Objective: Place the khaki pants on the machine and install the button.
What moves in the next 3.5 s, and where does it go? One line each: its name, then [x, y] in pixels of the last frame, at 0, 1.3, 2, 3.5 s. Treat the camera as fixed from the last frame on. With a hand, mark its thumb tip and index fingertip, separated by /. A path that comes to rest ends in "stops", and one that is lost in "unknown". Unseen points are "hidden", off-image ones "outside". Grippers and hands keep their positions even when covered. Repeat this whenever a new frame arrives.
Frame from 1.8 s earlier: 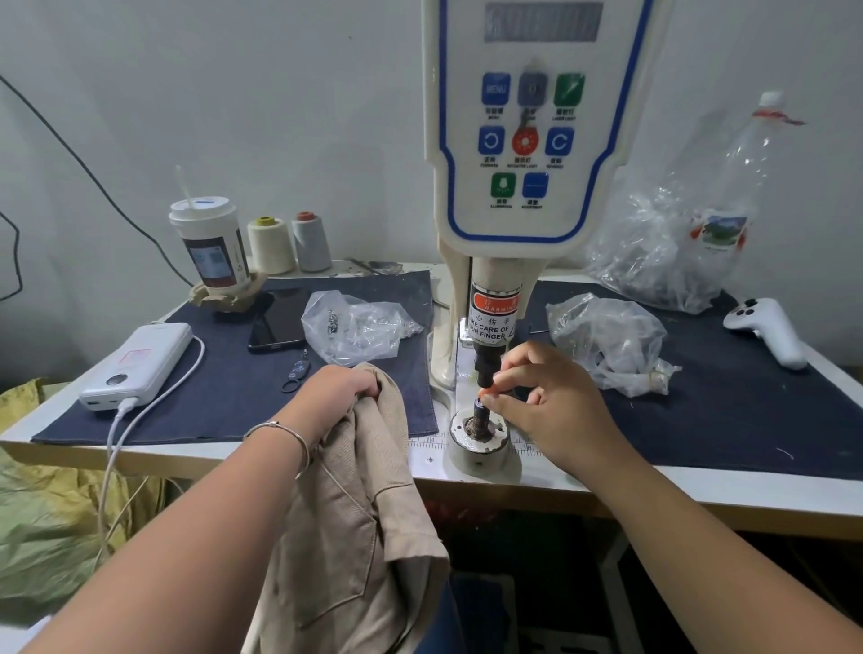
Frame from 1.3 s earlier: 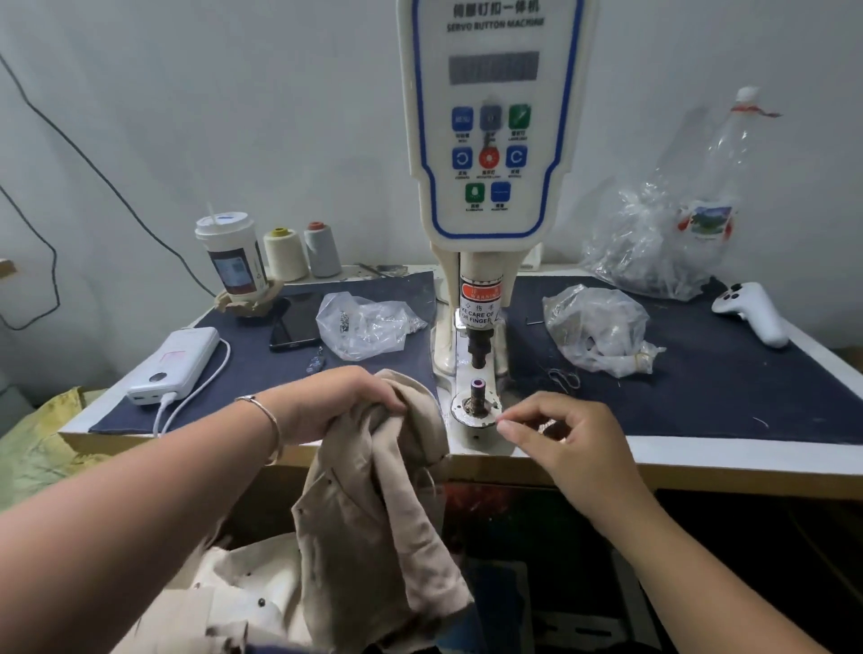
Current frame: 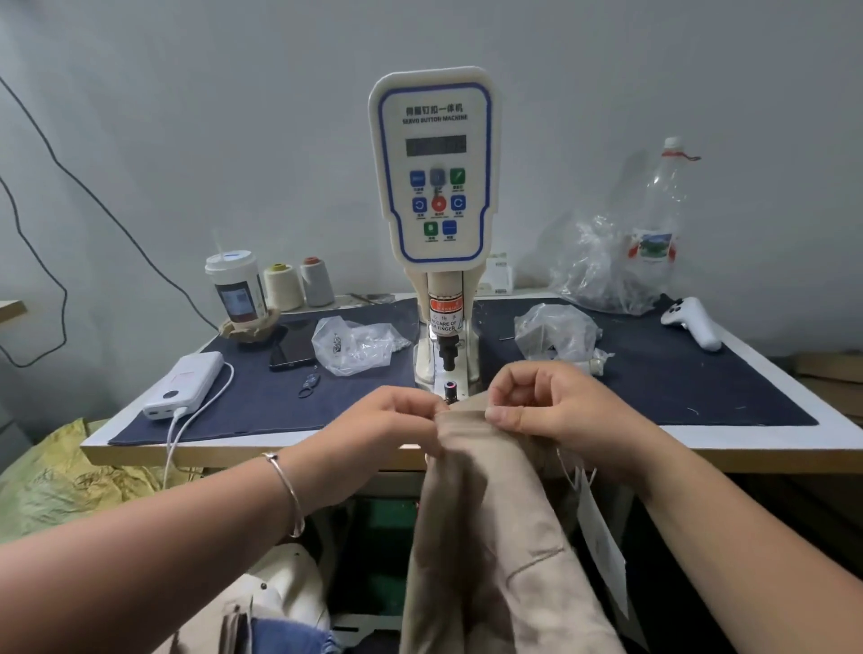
khaki shorts: [496, 539] [458, 471] [457, 473] [460, 484]
left hand: [438, 453]/[447, 452] [426, 395]/[420, 400] [425, 392]/[418, 401] [429, 405]/[419, 412]
right hand: [478, 414]/[488, 416] [478, 385]/[478, 392] [482, 387]/[487, 393] [496, 401]/[496, 407]

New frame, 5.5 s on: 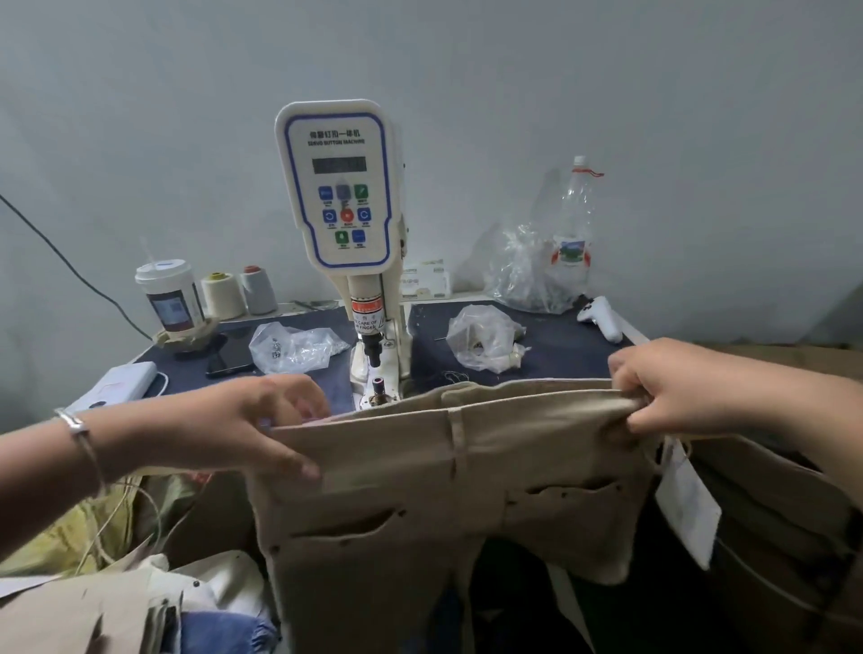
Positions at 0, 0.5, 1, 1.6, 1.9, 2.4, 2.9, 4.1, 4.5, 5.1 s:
khaki shorts: [452, 499] outside outside outside outside stops
khaki shorts: hidden hidden hidden hidden hidden outside outside outside [821, 567] [387, 507]

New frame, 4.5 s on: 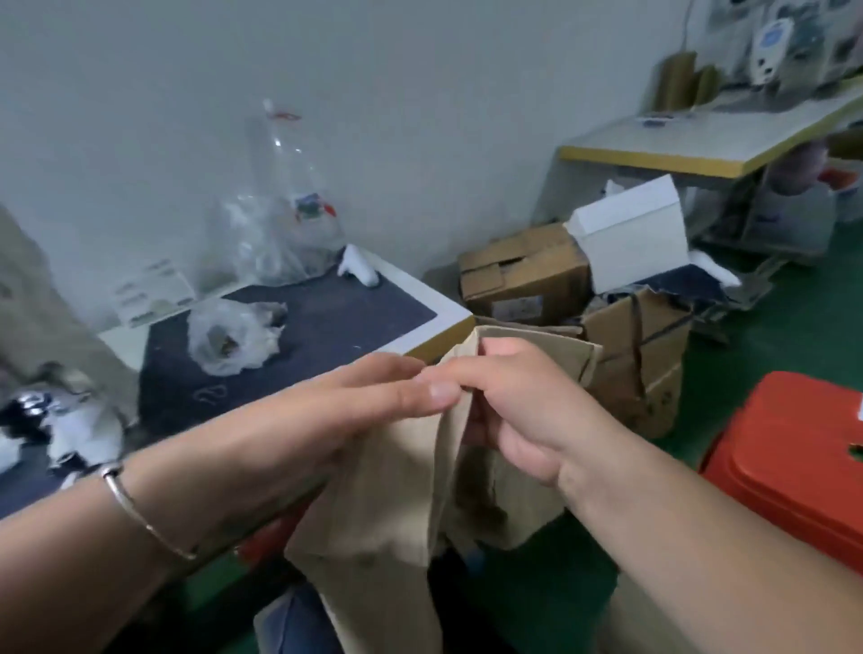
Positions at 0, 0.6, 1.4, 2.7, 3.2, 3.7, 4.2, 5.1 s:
khaki shorts: [418, 479] outside outside outside [30, 531] [6, 557] [12, 555] [13, 569]
left hand: [463, 411]/[469, 381] outside/[66, 510] outside outside outside outside stops
right hand: [420, 379]/[410, 365] [60, 556]/[62, 536] [18, 504]/[2, 535] [243, 345]/[235, 350] [233, 350]/[234, 358] [237, 351]/[235, 356] [239, 343]/[242, 348] [86, 433]/[76, 428]

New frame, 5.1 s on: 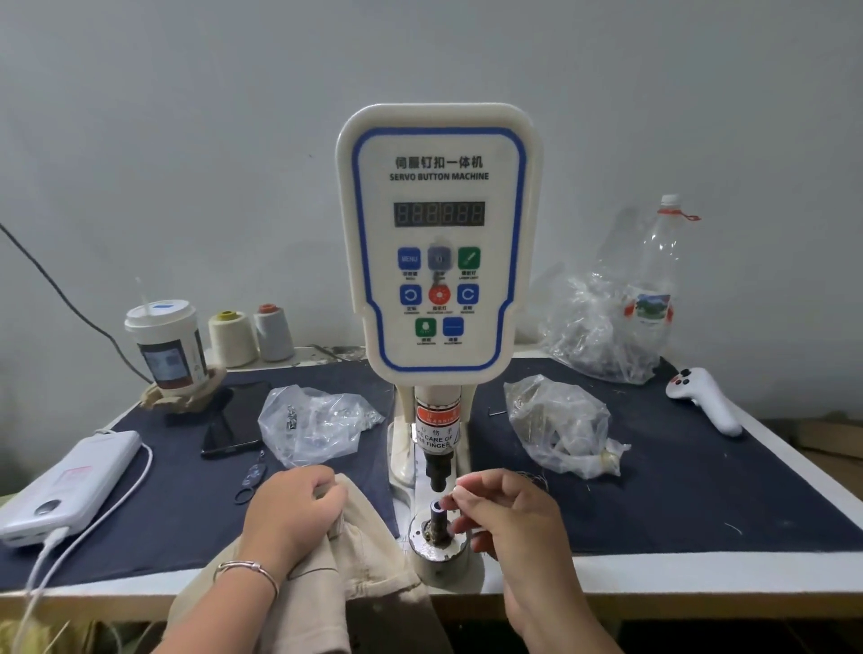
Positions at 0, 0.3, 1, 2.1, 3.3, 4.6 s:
khaki shorts: [337, 580] [332, 581] [334, 589] [303, 614] [307, 601] [315, 611]
left hand: [328, 491]/[310, 504] [328, 491]/[314, 504] [329, 491]/[313, 505] [320, 487]/[324, 489] [319, 483]/[310, 497] [324, 484]/[320, 504]
right hand: [456, 492]/[454, 484] [446, 487]/[444, 479] [462, 489]/[458, 482] [290, 412]/[280, 409] [302, 421]/[299, 405] [303, 394]/[298, 386]

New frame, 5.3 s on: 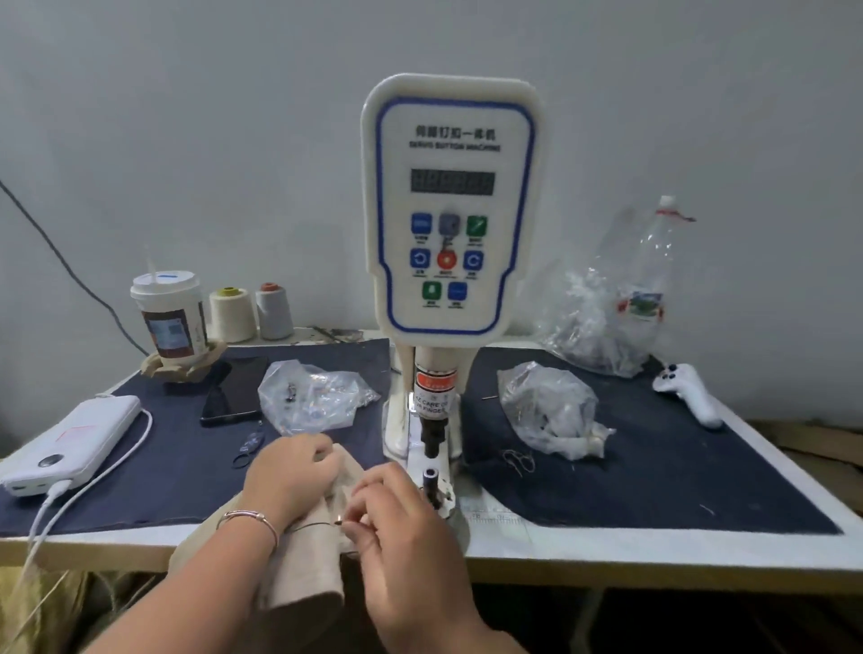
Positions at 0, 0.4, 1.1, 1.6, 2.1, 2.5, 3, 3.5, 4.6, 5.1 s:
khaki shorts: [307, 573] [329, 552] [329, 557] [334, 562] [336, 578] [338, 591] [326, 592] [327, 588] [333, 587] [311, 608]
small metal button stud: [338, 521] [452, 471] [429, 463] [428, 466] [428, 473] stops
left hand: [324, 446]/[312, 469] [325, 451]/[310, 473] [320, 454]/[307, 470] [320, 453]/[308, 470] [325, 458]/[310, 472] [327, 455]/[309, 473] [324, 457]/[308, 473] [325, 455]/[309, 472] [323, 455]/[308, 469] [326, 476]/[316, 487]
right hand: [343, 517]/[345, 517] [451, 460]/[457, 469] [427, 460]/[439, 458] [426, 461]/[436, 465] [505, 455]/[508, 467] [533, 469]/[547, 501] [534, 473]/[548, 506] stops

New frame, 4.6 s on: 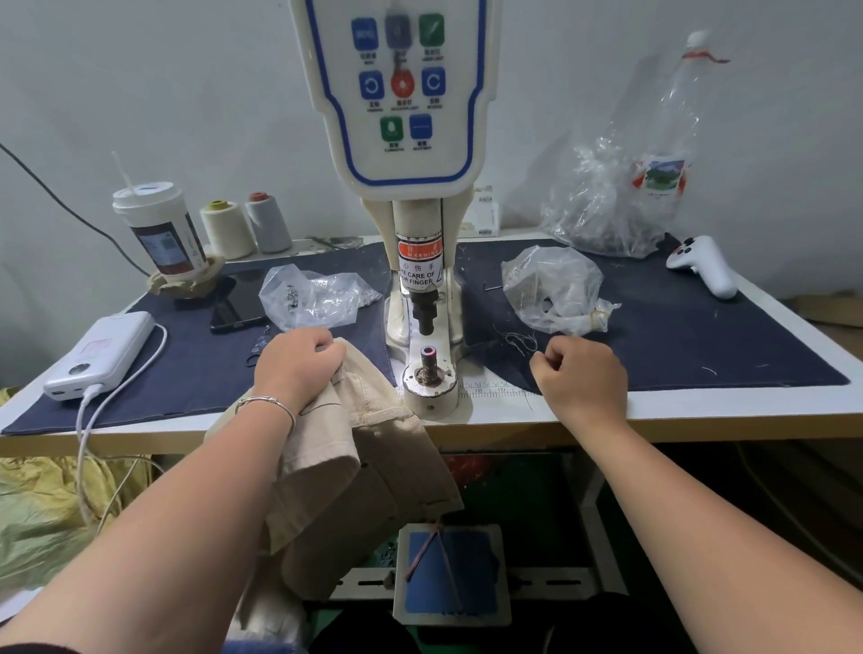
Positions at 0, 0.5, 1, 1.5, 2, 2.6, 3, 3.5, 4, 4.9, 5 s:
khaki shorts: [353, 458] [328, 467] [414, 521] [528, 516] [462, 493] [452, 459] [452, 461] [451, 459] [454, 463] [449, 459] [450, 456]
left hand: [329, 347]/[318, 362] [328, 358]/[320, 369] [415, 401]/[419, 413] [468, 405]/[441, 420] [395, 374]/[385, 385] [387, 359]/[384, 363] [383, 355]/[383, 363] [387, 356]/[384, 363] [387, 360]/[382, 369] stops
right hand: [544, 353]/[555, 379] [540, 354]/[553, 379] [460, 402]/[451, 395] [556, 400]/[556, 392] [501, 373]/[500, 385] [475, 347]/[479, 353] [473, 357]/[477, 359] stops

